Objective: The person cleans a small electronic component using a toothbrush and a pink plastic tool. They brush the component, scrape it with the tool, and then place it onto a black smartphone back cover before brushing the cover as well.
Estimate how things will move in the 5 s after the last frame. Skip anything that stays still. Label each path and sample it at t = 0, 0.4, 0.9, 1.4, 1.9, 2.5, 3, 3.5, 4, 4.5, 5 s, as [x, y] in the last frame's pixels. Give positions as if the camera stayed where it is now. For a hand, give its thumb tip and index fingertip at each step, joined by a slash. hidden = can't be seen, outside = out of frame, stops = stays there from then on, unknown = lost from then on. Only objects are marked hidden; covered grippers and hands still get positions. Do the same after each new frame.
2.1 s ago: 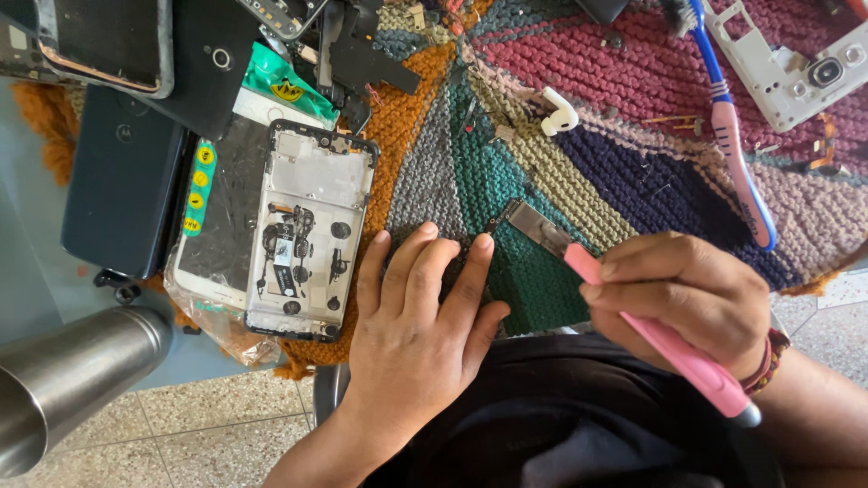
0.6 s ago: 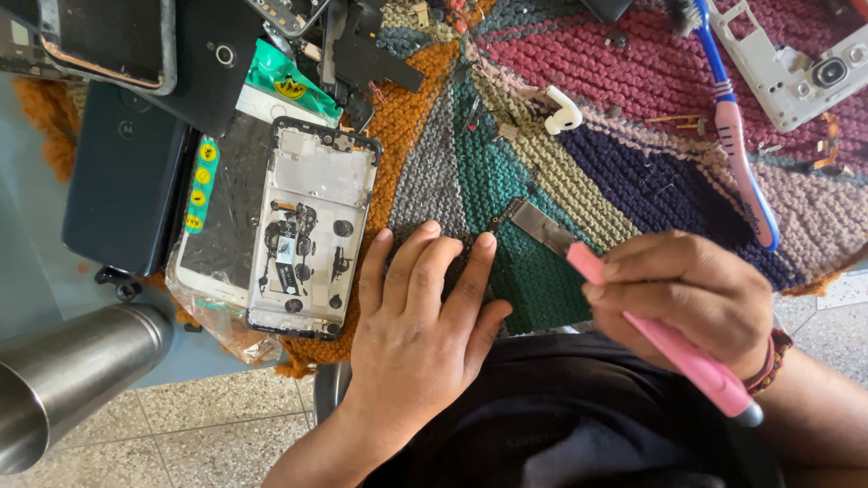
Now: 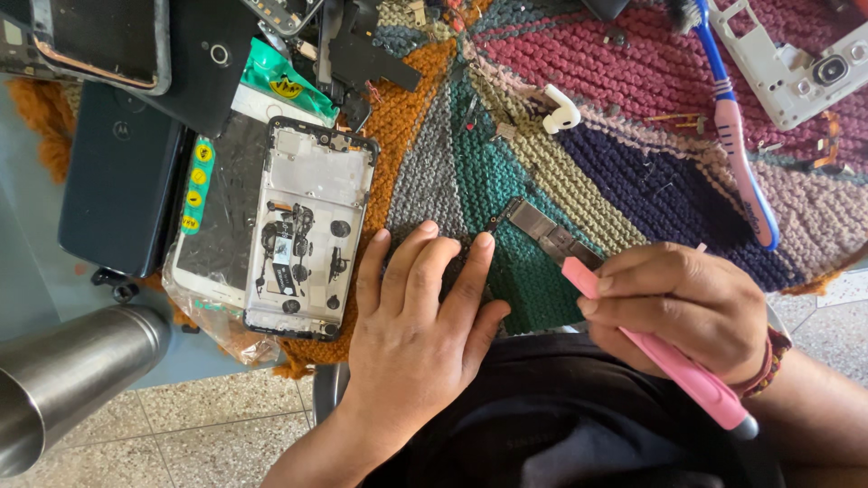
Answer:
right hand: [585, 303]/[607, 297] [589, 301]/[607, 296] [587, 301]/[607, 296] [586, 299]/[607, 295] [587, 292]/[609, 291] [587, 294]/[606, 293] [585, 294]/[603, 294] [582, 305]/[592, 297] [578, 306]/[595, 302] [576, 312]/[590, 305] [579, 299]/[595, 295]

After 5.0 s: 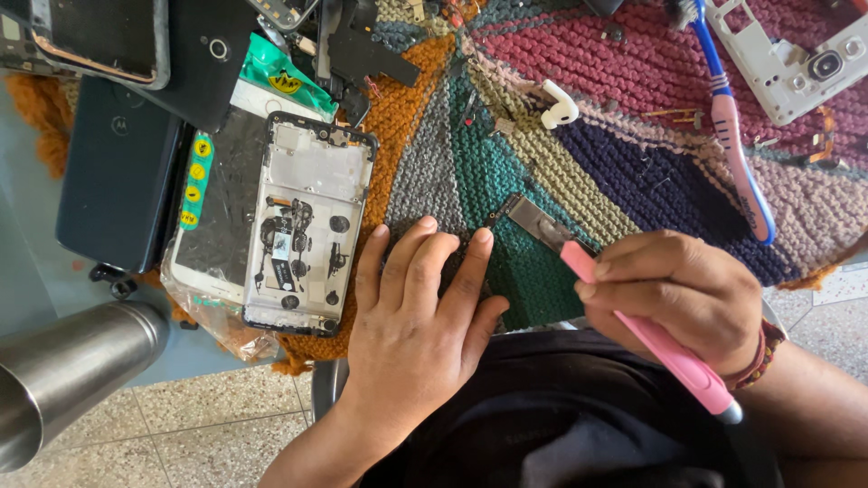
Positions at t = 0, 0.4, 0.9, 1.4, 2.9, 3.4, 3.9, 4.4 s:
pink utility knife: [646, 329] [638, 334] [644, 326] [686, 321] [734, 79] stops
blue and pink toothbrush: [724, 114] [724, 114] [724, 114] [724, 114] [700, 146] [808, 140] [700, 240] [654, 249]
right hand: [577, 294]/[593, 289] [575, 297]/[595, 292] [581, 283]/[595, 281] [626, 250]/[629, 260] [712, 209]/[767, 144] [800, 199]/[813, 160] [724, 267]/[696, 216] [676, 281]/[644, 240]

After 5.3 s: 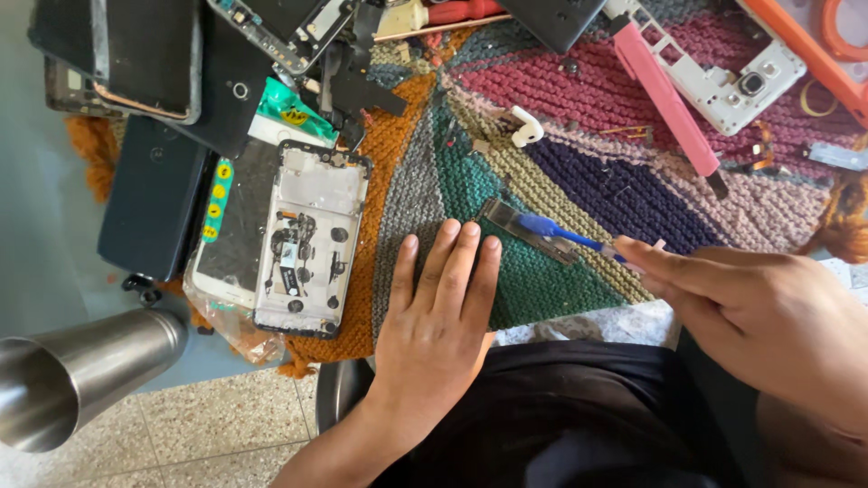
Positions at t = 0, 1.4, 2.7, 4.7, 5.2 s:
blue and pink toothbrush: [627, 255] [611, 251] [644, 279] hidden [677, 179]
small phone circuit board: [515, 224] [521, 227] [516, 223] [515, 228] [393, 260]
black smartphone back cover: [553, 18] [553, 18] [553, 18] [562, 25] [581, 199]
left hand: [476, 305]/[486, 241] [490, 324]/[490, 248] [534, 329]/[513, 241] [458, 257]/[444, 210] [333, 305]/[276, 268]
right hand: [645, 290]/[617, 242] [624, 281]/[598, 232] [664, 309]/[644, 265] [549, 56]/[610, 11] [668, 232]/[655, 153]

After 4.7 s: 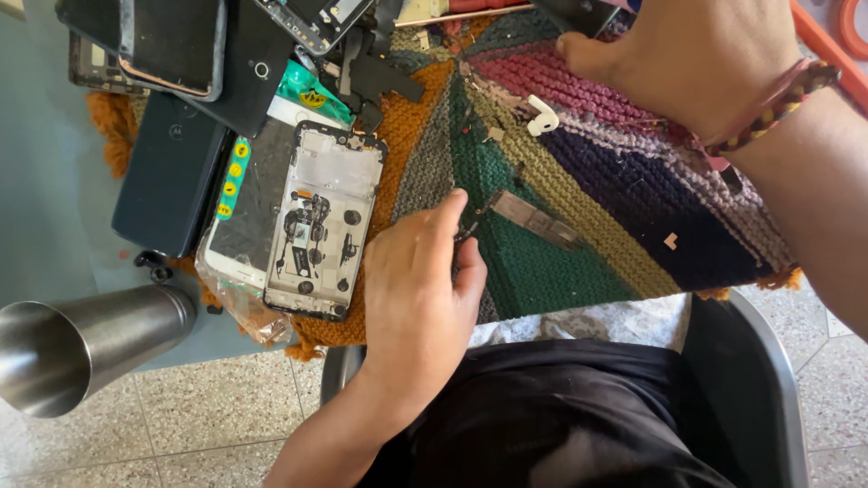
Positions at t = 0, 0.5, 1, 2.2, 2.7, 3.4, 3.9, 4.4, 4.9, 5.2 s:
pink utility knife: [726, 169] [726, 169] [726, 169] [726, 169] [726, 169] [726, 169] [726, 169] [660, 106] [686, 280] [669, 281]
blue and pink toothbrush: hidden [687, 171] [638, 196] [629, 222] [638, 231] [654, 231] [773, 75] [746, 44] stops
small phone circuit board: [525, 216] [404, 241] [515, 212] [531, 210] stops
black smartphone back cover: [576, 14] [589, 190] [544, 222] [537, 208] stops
left hand: [467, 244]/[455, 194] [343, 284]/[289, 244] [465, 260]/[449, 253] [522, 290]/[495, 232] stops
right hand: [562, 47]/[624, 4] [677, 226]/[665, 147] [644, 252]/[631, 188] [616, 239]/[619, 201] [664, 274]/[635, 230] [672, 259]/[640, 216] [762, 135]/[759, 117] [689, 168]/[718, 120] [619, 250]/[646, 241] [600, 246]/[630, 242]

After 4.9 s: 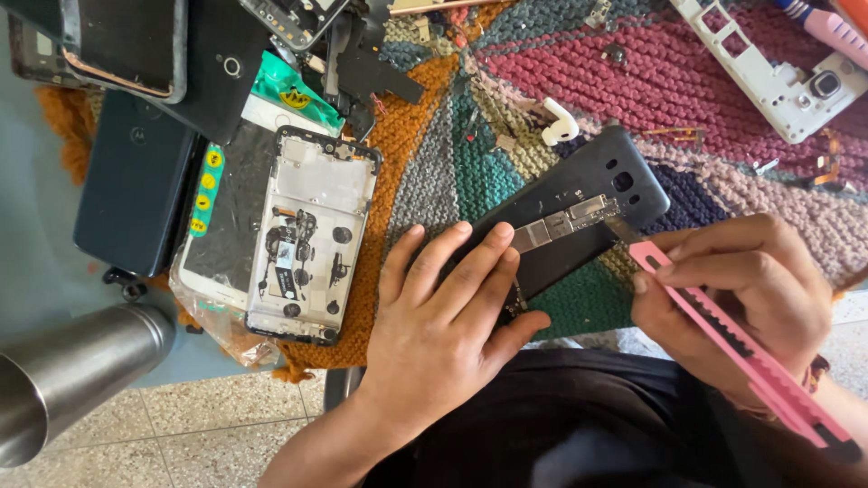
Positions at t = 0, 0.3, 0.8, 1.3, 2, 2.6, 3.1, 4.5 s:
pink utility knife: [732, 339] [709, 332] [691, 321] [690, 320] [685, 320] [693, 325] [702, 327] [699, 335]
right hand: [648, 275]/[681, 272] [626, 269]/[662, 272] [616, 269]/[644, 276] [618, 268]/[643, 275] [615, 272]/[638, 279] [621, 274]/[645, 280] [625, 274]/[653, 280] [619, 278]/[644, 283]

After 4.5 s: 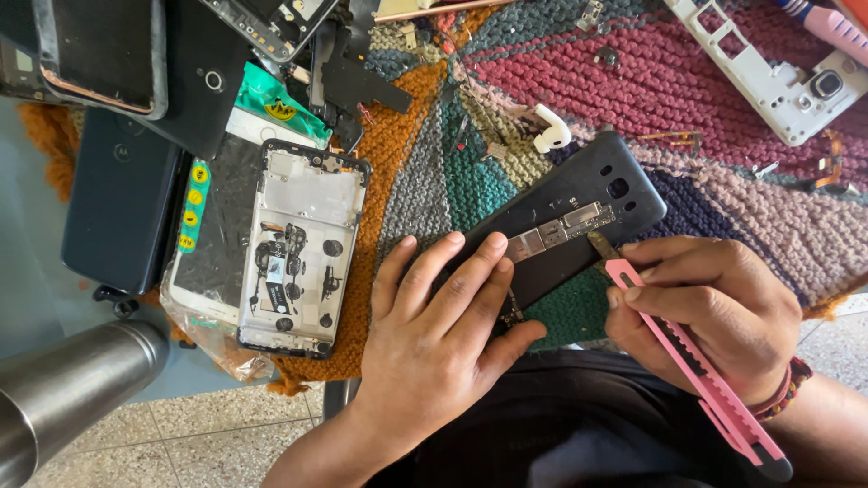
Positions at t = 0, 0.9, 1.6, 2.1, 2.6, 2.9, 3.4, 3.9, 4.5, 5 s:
pink utility knife: [689, 357] [703, 347] [708, 338] [715, 336] [718, 345] [713, 348] [711, 345] [713, 342] [691, 342] [727, 321]
right hand: [612, 284]/[637, 290] [622, 276]/[653, 278] [624, 271]/[657, 272] [636, 265]/[664, 271] [638, 273]/[671, 280] [631, 275]/[663, 277] [628, 273]/[657, 274] [635, 271]/[664, 275] [611, 284]/[635, 280] [622, 283]/[650, 266]

